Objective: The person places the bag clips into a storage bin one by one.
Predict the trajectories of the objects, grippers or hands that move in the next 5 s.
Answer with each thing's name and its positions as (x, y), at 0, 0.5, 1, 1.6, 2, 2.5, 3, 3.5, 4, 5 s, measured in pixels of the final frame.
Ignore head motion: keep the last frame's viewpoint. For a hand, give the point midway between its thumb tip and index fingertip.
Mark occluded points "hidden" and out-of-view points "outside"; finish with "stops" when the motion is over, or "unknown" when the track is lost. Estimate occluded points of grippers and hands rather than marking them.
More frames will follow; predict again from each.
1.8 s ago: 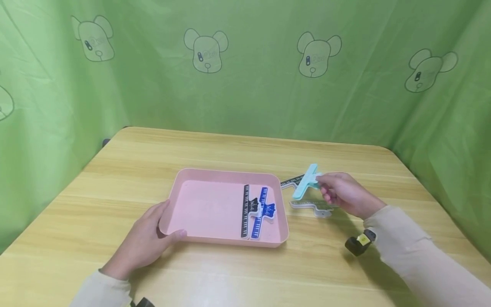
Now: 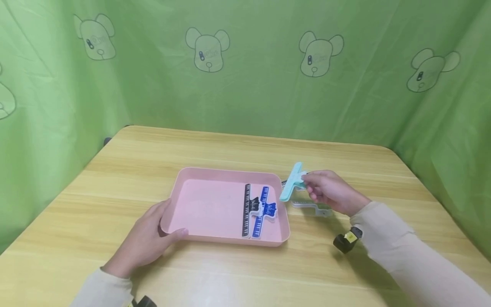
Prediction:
light turquoise bag clip: (293, 182) (290, 181) (287, 181) (283, 182) (280, 183) (277, 182) (273, 182) (270, 183) (267, 183) (259, 186)
right hand: (313, 182) (310, 181) (306, 182) (302, 182) (300, 182) (297, 182) (294, 181) (289, 182) (286, 182) (279, 183)

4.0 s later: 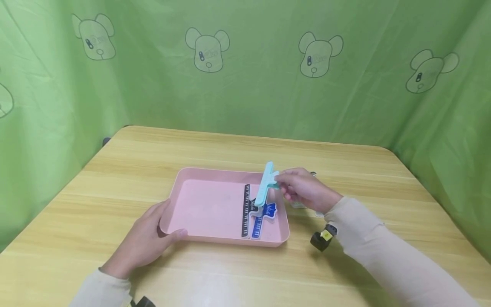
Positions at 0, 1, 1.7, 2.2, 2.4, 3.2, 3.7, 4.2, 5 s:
light turquoise bag clip: (266, 183) (259, 186) (254, 187) (251, 188) (250, 188) (246, 191) (243, 191) (240, 192) (239, 207)
right hand: (286, 182) (279, 183) (274, 184) (271, 185) (270, 185) (267, 187) (263, 188) (260, 188) (257, 191)

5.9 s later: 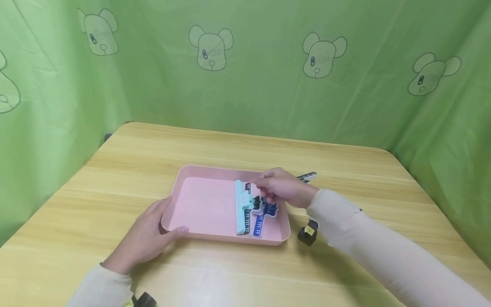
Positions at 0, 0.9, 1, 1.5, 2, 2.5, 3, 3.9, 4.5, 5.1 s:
white patterned bag clip: hidden (313, 207) (313, 207) (313, 207) (313, 207) (313, 207) (317, 205) (314, 196) (315, 195) (319, 197)
right hand: (268, 186) (289, 184) (291, 184) (304, 189) (322, 198) (331, 211) (330, 218) (330, 201) (333, 198) (336, 196)

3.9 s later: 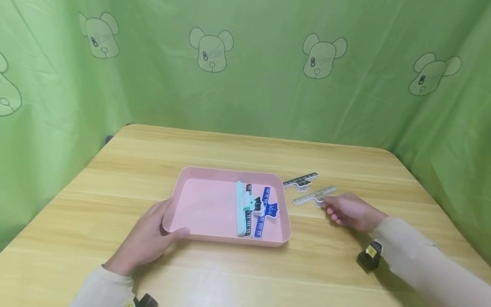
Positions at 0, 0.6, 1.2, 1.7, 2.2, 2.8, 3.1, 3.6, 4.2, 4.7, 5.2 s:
right hand: (331, 202) (334, 199) (337, 197) (337, 197) (338, 196) (337, 195) (338, 192) (337, 191) (335, 192) stops

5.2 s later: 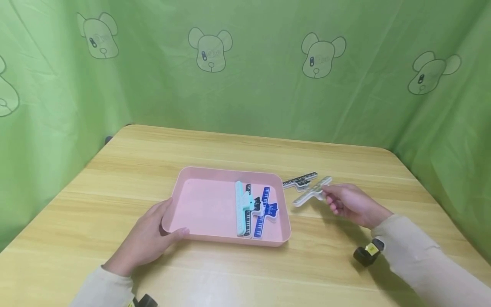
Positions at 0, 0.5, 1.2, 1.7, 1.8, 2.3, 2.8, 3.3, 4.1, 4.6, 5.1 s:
white patterned bag clip: (314, 191) (312, 192) (310, 190) (310, 190) (310, 190) (308, 190) (305, 189) (302, 189) (297, 188) (293, 183) (287, 183)
right hand: (332, 191) (330, 191) (329, 190) (328, 190) (328, 190) (327, 190) (324, 190) (321, 189) (315, 188) (312, 185) (306, 183)

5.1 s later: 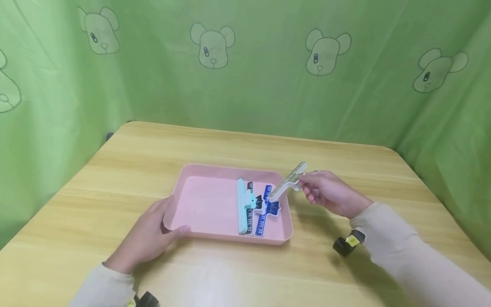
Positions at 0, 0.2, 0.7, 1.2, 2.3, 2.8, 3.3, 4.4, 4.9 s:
white patterned bag clip: (289, 182) (288, 182) (284, 182) (280, 181) (274, 180) (270, 181) (266, 182) (260, 181) (258, 182)
right hand: (308, 182) (306, 184) (304, 183) (301, 183) (294, 180) (291, 181) (286, 182) (280, 181) (278, 182)

